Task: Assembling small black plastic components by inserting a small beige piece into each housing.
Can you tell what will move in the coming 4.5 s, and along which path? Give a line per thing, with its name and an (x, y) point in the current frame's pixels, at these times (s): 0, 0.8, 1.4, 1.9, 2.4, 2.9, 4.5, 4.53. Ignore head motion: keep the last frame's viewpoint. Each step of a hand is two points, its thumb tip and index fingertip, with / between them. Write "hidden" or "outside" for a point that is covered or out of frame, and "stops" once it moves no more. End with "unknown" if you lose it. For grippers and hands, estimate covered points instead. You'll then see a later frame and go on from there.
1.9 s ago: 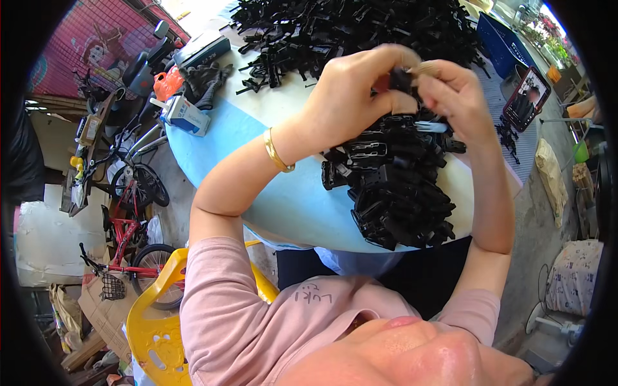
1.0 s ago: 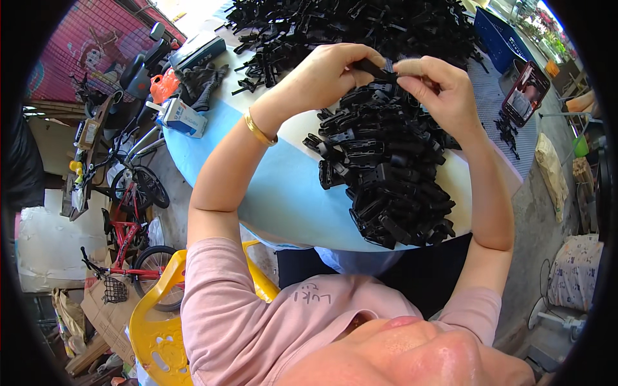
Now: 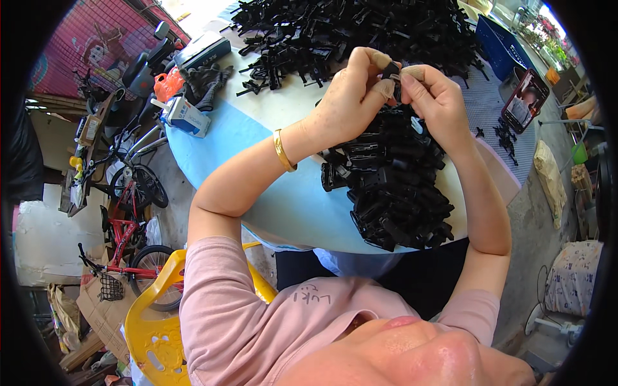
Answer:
small knife with light blue handle: (413, 111) (418, 87) (421, 84) (419, 119) (417, 124) (444, 101) (418, 116) (416, 116)
black plastic housing: (392, 75) (391, 63) (393, 83) (388, 74) (383, 81) hidden hidden hidden
left hand: (387, 83)/(386, 65) (394, 76)/(392, 47) (396, 101)/(403, 64) (396, 90)/(395, 66) (392, 93)/(390, 74) (367, 53)/(372, 41) (398, 92)/(399, 65) (398, 92)/(398, 66)
right hand: (406, 77)/(398, 79) (404, 82)/(399, 77) (401, 85)/(406, 76) (408, 80)/(394, 82) (400, 86)/(390, 89) (439, 59)/(428, 55) (411, 74)/(399, 80) (409, 76)/(397, 81)

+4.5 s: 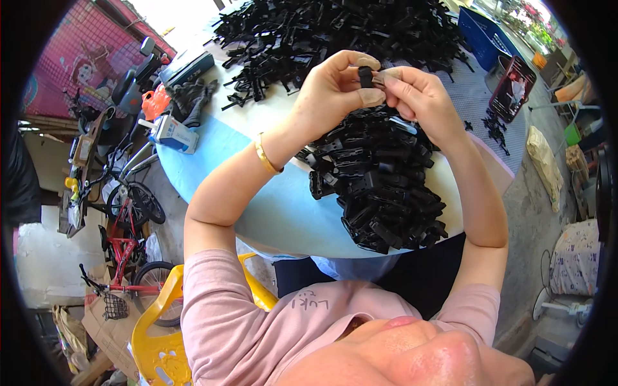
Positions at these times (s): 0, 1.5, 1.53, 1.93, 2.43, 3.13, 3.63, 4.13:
small knife with light blue handle: (399, 117) (406, 125) (404, 126) (408, 121) (402, 119) (404, 122) (432, 114) (413, 99)
black plastic housing: (366, 77) (386, 103) (388, 105) (385, 99) (371, 76) (365, 84) hidden hidden
left hand: (378, 94)/(376, 68) (338, 131)/(379, 69) (333, 135)/(380, 71) (356, 96)/(382, 92) (374, 89)/(371, 73) (375, 89)/(371, 78) (331, 79)/(336, 57) (339, 67)/(337, 47)
right hand: (388, 77)/(377, 83) (394, 89)/(384, 77) (396, 90)/(384, 78) (400, 90)/(385, 76) (390, 80)/(383, 78) (384, 91)/(379, 94) (418, 69)/(406, 71) (385, 87)/(383, 75)

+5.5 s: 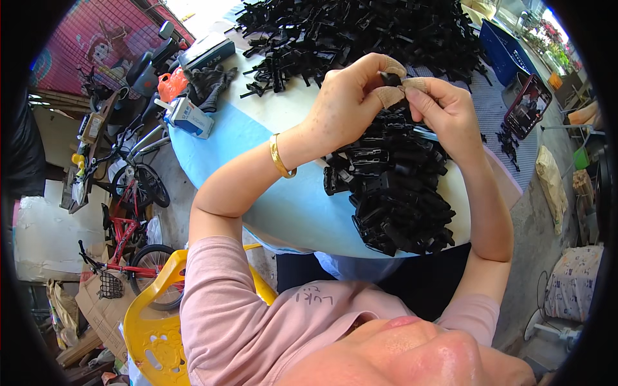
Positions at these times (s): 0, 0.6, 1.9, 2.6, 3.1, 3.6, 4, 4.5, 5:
small knife with light blue handle: (422, 126) (422, 93) (422, 128) (422, 134) (438, 114) (428, 113) (418, 113) (423, 94) (416, 111)
black plastic housing: (390, 80) (400, 96) (395, 87) (386, 90) hidden hidden hidden hidden hidden
black plastic housing: hidden hidden hidden hidden (327, 76) (376, 82) (380, 83) (395, 87) (389, 83)
left hand: (397, 94)/(395, 74) (398, 107)/(408, 57) (395, 97)/(393, 83) (400, 97)/(394, 84) (324, 71)/(340, 66) (375, 86)/(386, 75) (392, 82)/(394, 79) (398, 108)/(403, 70) (393, 100)/(395, 78)
right hand: (408, 92)/(399, 87) (405, 97)/(407, 82) (416, 90)/(410, 85) (409, 95)/(404, 97) (425, 75)/(418, 75) (398, 104)/(395, 82) (406, 120)/(400, 113) (402, 91)/(403, 90) (403, 91)/(395, 95)

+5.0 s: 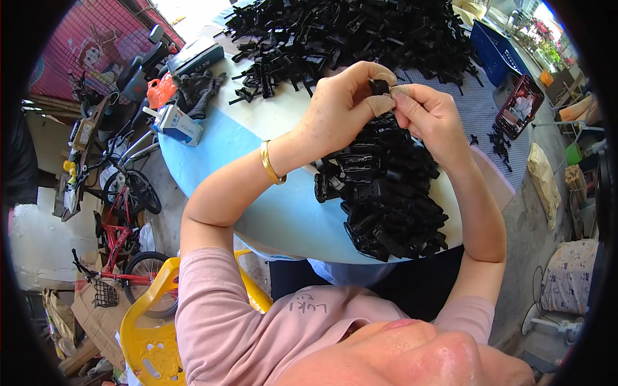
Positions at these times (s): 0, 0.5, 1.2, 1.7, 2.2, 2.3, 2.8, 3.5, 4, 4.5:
small knife with light blue handle: (408, 116) (422, 104) (423, 128) (418, 132) (442, 127) (445, 123) (424, 109) (424, 123) (416, 100) (418, 131)
black plastic housing: (380, 88) (399, 103) (397, 107) (386, 91) hidden hidden hidden hidden hidden hidden
black plastic housing: hidden hidden hidden hidden hidden hidden (317, 75) (402, 94) (380, 90) (376, 86)
left hand: (384, 105)/(386, 82) (395, 117)/(404, 67) (389, 113)/(388, 107) (389, 104)/(389, 81) (397, 115)/(403, 78) (352, 83)/(361, 64) (308, 68)/(316, 66) (382, 103)/(385, 96) (385, 111)/(403, 77) (393, 110)/(392, 79)
right hand: (394, 96)/(386, 99) (399, 108)/(399, 91) (401, 113)/(397, 92) (404, 96)/(401, 98) (439, 88)/(432, 92) (437, 79)/(430, 83) (404, 92)/(399, 90) (412, 89)/(402, 71) (403, 90)/(400, 75) (405, 93)/(393, 87)

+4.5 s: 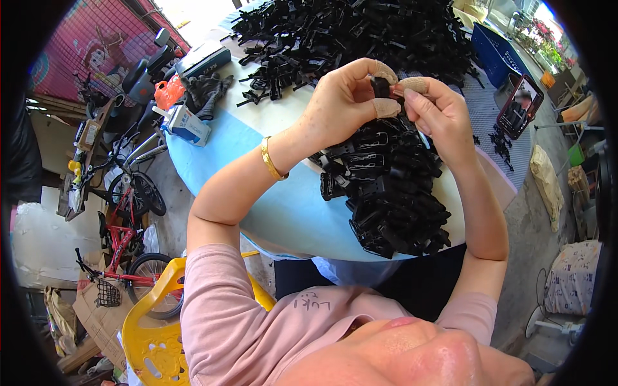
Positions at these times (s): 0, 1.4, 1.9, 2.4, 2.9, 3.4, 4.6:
small knife with light blue handle: (420, 130) (431, 134) (423, 133) (416, 131) (438, 135) (426, 111) (422, 128)
black plastic housing: (380, 88) (403, 118) (390, 87) (384, 95) (396, 104) hidden hidden
left hand: (396, 111)/(395, 81) (376, 146)/(405, 95) (388, 101)/(384, 90) (393, 107)/(388, 89) (409, 122)/(399, 86) (321, 84)/(329, 83) (396, 111)/(401, 77)
right hand: (407, 95)/(396, 88) (414, 117)/(411, 94) (410, 96)/(407, 94) (403, 98)/(399, 100) (430, 85)/(424, 92) (413, 85)/(409, 86) (408, 92)/(403, 93)

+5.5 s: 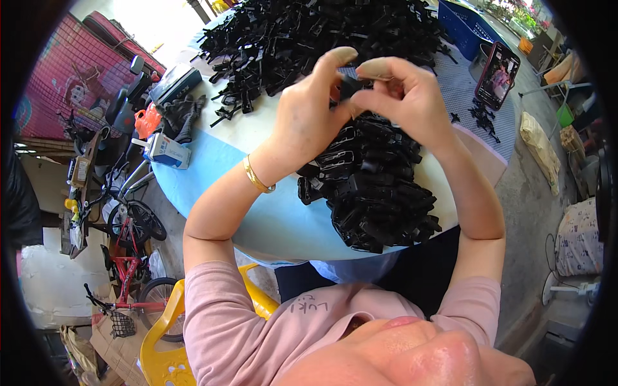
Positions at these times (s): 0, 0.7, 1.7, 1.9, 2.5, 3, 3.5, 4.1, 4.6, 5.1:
small knife with light blue handle: (382, 85) (392, 118) (389, 125) (397, 122) (387, 87) (384, 88) (380, 89) (386, 124) (385, 130) (382, 88)
black plastic housing: (348, 88) (359, 99) (340, 95) (346, 87) hidden hidden hidden hidden hidden hidden
black plastic housing: hidden hidden hidden hidden (313, 85) (344, 98) (358, 85) (350, 77) (346, 88) (332, 76)
left hand: (360, 103)/(349, 56) (358, 110)/(359, 97) (352, 96)/(348, 79) (357, 97)/(357, 61) (317, 93)/(320, 71) (333, 105)/(351, 47) (363, 105)/(358, 66) (350, 93)/(340, 62) (351, 95)/(346, 82) (321, 63)/(335, 44)
right hand: (365, 86)/(361, 75) (370, 98)/(360, 82) (364, 90)/(363, 95) (379, 76)/(375, 81) (370, 79)/(370, 80) (357, 111)/(353, 97) (362, 92)/(366, 87) (364, 82)/(360, 88) (362, 88)/(360, 95) (366, 101)/(369, 81)

